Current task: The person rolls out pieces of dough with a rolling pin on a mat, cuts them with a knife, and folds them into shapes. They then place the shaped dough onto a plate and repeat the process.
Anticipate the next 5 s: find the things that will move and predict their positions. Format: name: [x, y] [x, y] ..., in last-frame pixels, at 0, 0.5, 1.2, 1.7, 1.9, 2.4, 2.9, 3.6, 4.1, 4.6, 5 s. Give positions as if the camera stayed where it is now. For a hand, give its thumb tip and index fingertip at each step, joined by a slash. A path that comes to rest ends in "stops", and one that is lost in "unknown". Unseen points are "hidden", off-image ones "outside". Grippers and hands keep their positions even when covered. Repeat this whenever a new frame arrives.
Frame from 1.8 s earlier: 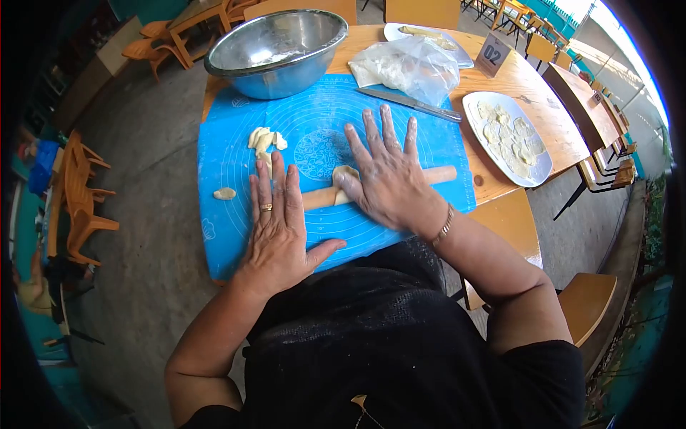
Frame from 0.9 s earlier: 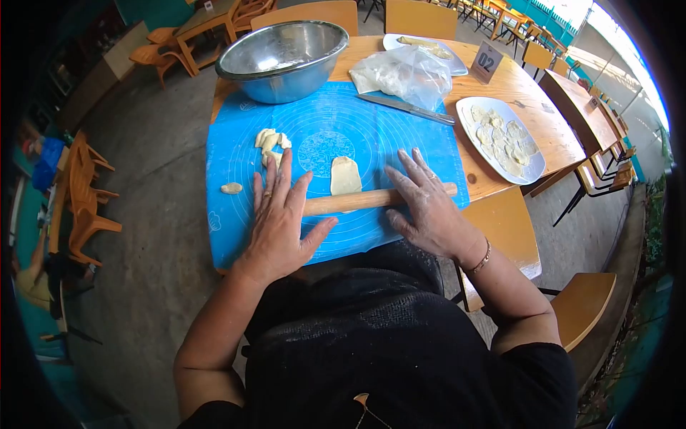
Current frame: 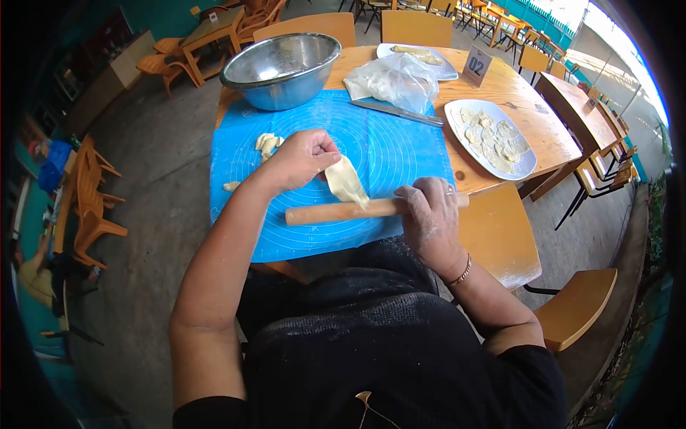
wooden rolling pin: [375, 208] [384, 220] [375, 209] [364, 208] [380, 198] [379, 138] [374, 132] [382, 141] [382, 139] [371, 141] [380, 143]
flattened dough piece: [345, 180] [356, 181] [340, 188] [334, 147] [338, 143] [332, 151] stops
left hand: [340, 156]/[336, 158] [339, 133]/[345, 139] [361, 199]/[352, 155] [335, 135]/[339, 117] [334, 125]/[338, 116] [306, 158]/[306, 143] [261, 206]/[253, 169] [263, 205]/[254, 175] [263, 201]/[254, 169] [227, 76]/[241, 105] [234, 76]/[244, 101]
right hand: [407, 201]/[403, 189] [416, 213]/[414, 206] [402, 208]/[390, 199] [400, 202]/[386, 189] [418, 206]/[406, 188] [402, 148]/[400, 132] [391, 149]/[406, 119] [392, 153]/[411, 122] [391, 147]/[411, 122] [388, 136]/[395, 129] [405, 71]/[431, 32]

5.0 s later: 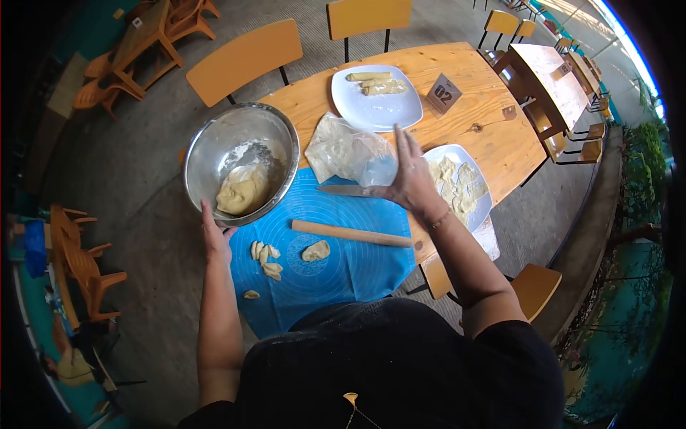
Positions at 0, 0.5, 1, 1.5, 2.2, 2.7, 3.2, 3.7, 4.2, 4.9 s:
wooden rolling pin: [353, 234] [353, 234] [353, 234] [353, 234] [353, 234] [345, 184] [346, 179] [369, 213] [364, 224] [354, 232]
clear plastic bag of flour: [352, 152] [334, 137] [318, 104] stops
blue silicone baking mat: [313, 249] [313, 249] [313, 249] [311, 247] [310, 229] stops
flattened dough piece: [315, 251] [315, 251] [315, 251] [315, 251] [315, 251] [315, 251] [318, 222] [324, 218] [327, 217] [314, 266]
left hand: [201, 198]/[215, 198] [183, 217]/[195, 212] [222, 221]/[210, 214] [220, 208]/[210, 204] [217, 204]/[207, 201] [227, 233]/[213, 228] [306, 220]/[297, 209] [321, 217]/[310, 212] [326, 212]/[316, 207] [311, 261]/[297, 241]
right hand: [370, 177]/[399, 122] [344, 121]/[342, 115] [333, 119]/[348, 94] [380, 170]/[384, 166] [361, 139]/[360, 130] [349, 187]/[341, 176] [350, 203]/[347, 194] [370, 239]/[370, 233] [366, 246]/[366, 238] [359, 253]/[358, 245]

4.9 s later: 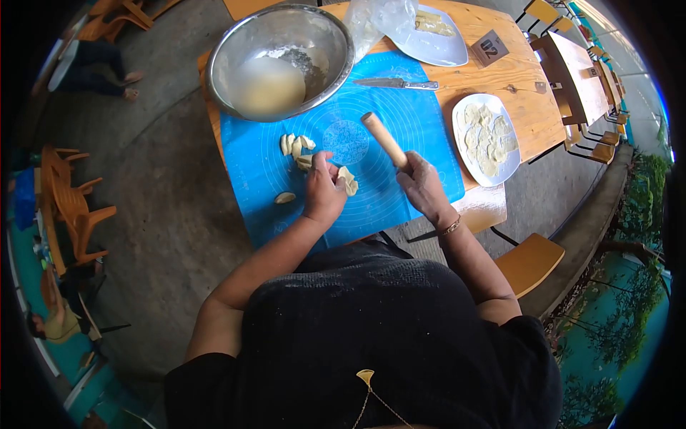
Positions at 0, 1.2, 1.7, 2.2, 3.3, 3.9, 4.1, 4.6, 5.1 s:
wooden rolling pin: [394, 151] [360, 169] [360, 173] [361, 181] [362, 182] [363, 199] [362, 209] [353, 184] [342, 160]
left hand: [343, 177]/[331, 153] [338, 168]/[314, 131] [341, 178]/[312, 139] [341, 191]/[317, 154] [343, 190]/[319, 148] [339, 225]/[331, 182] [328, 223]/[330, 201] [316, 203]/[317, 191] [319, 176]/[287, 148]
right hand: [401, 172]/[401, 164] [347, 147]/[363, 118] [348, 153]/[369, 119] [351, 172]/[370, 136] [349, 169]/[370, 133] [350, 205]/[370, 165] [364, 220]/[373, 182] [377, 183]/[370, 164] [340, 139]/[350, 103]

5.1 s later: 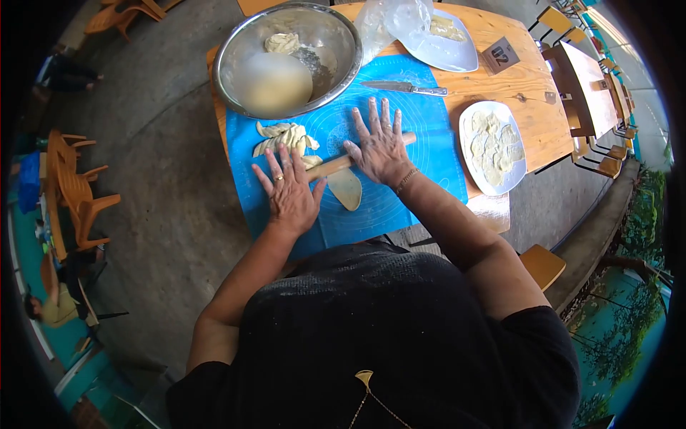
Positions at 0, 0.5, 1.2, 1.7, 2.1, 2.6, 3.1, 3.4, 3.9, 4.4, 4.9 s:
wooden rolling pin: [346, 162] [348, 159] [362, 177] [373, 215] [419, 163] [415, 142] stops
kitchen knife: [404, 87] [404, 87] [404, 87] [404, 87] [404, 87] [404, 87] [417, 86] [425, 114] [359, 218] [346, 207] [345, 205]
left hand: [322, 177]/[291, 147] [314, 176]/[309, 162] [340, 204]/[331, 173] [337, 226]/[340, 212] [340, 165]/[342, 149] [347, 175]/[351, 163] [343, 192]/[348, 181] [343, 192]/[348, 183] [336, 181]/[350, 170] [337, 180]/[357, 164] [336, 180]/[357, 168]
right hand: [345, 140]/[357, 105] [366, 155]/[361, 132] [367, 184]/[369, 139] [401, 208]/[397, 188] [441, 192]/[447, 181] [423, 113]/[419, 96] [421, 96]/[418, 83] [425, 126]/[429, 106] [355, 232]/[372, 212] [339, 228]/[358, 209] [334, 227]/[355, 206]

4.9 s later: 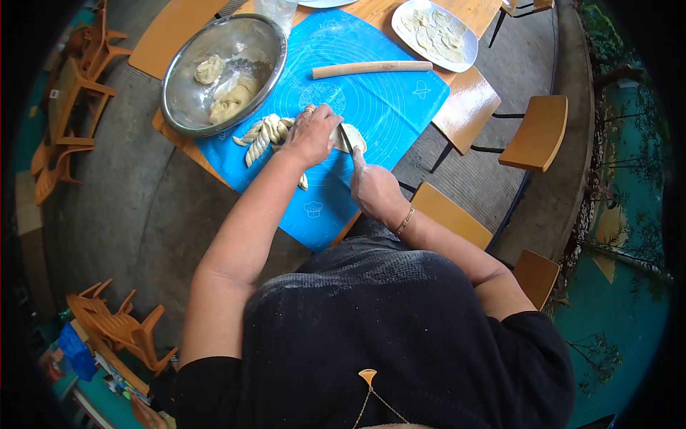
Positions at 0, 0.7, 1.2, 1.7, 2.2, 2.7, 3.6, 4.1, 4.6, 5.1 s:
kitchen knife: [352, 152] [379, 105] [367, 99] stops
flattened dough piece: [346, 138] [334, 135] [333, 134] [357, 163] [439, 58] [418, 19] [422, 9] [422, 9] hidden hidden
flat half piece of dough: hidden [354, 140] [354, 140] [354, 140] [354, 140] [351, 142] [368, 126] [404, 68] [430, 24] [426, 14]
left hand: [329, 138]/[340, 116] [317, 119]/[319, 118] [334, 127]/[330, 125] [362, 161]/[358, 154] [348, 133]/[335, 114] [341, 126]/[334, 125] [364, 122]/[358, 121] [353, 79]/[342, 78] [360, 103]/[348, 102] [290, 126]/[280, 125]
right hand: [356, 175]/[360, 147] [398, 128]/[382, 102] [375, 131]/[373, 108] [358, 183]/[358, 170] [436, 61]/[433, 62] [420, 22]/[418, 16] [380, 137]/[368, 135] [399, 62]/[386, 64] [418, 27]/[412, 29] [417, 19]/[422, 16]

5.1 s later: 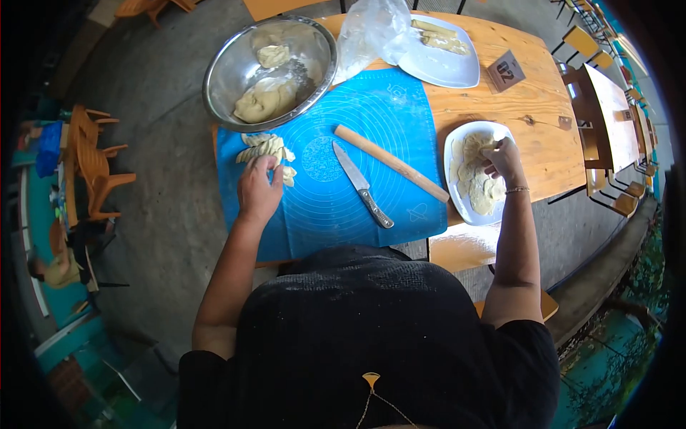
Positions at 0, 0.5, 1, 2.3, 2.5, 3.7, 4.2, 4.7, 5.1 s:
wooden rolling pin: [392, 162] [392, 162] [392, 162] [392, 162] [392, 162] [346, 212] [349, 206] [360, 192] [363, 193]
kitchen knife: [361, 187] [361, 187] [361, 187] [372, 180] [377, 171] [368, 147] stops
small dough piece: [288, 174] [289, 155] [325, 180] [329, 197] [324, 201] hidden [319, 197] stops
left hand: [281, 162]/[275, 155] [294, 155]/[286, 149] [331, 175]/[324, 169] [337, 194]/[332, 190] [332, 196]/[326, 191] [328, 185]/[326, 146] [340, 172]/[338, 137] [354, 147]/[354, 112] [335, 178]/[325, 154]
right hand: [483, 146]/[491, 146] [499, 147]/[507, 150] [503, 153]/[509, 147] [378, 195]/[381, 180] [383, 187]/[385, 174] [355, 218]/[349, 198] [351, 192]/[373, 163] [367, 165]/[393, 136] [369, 158]/[397, 132]

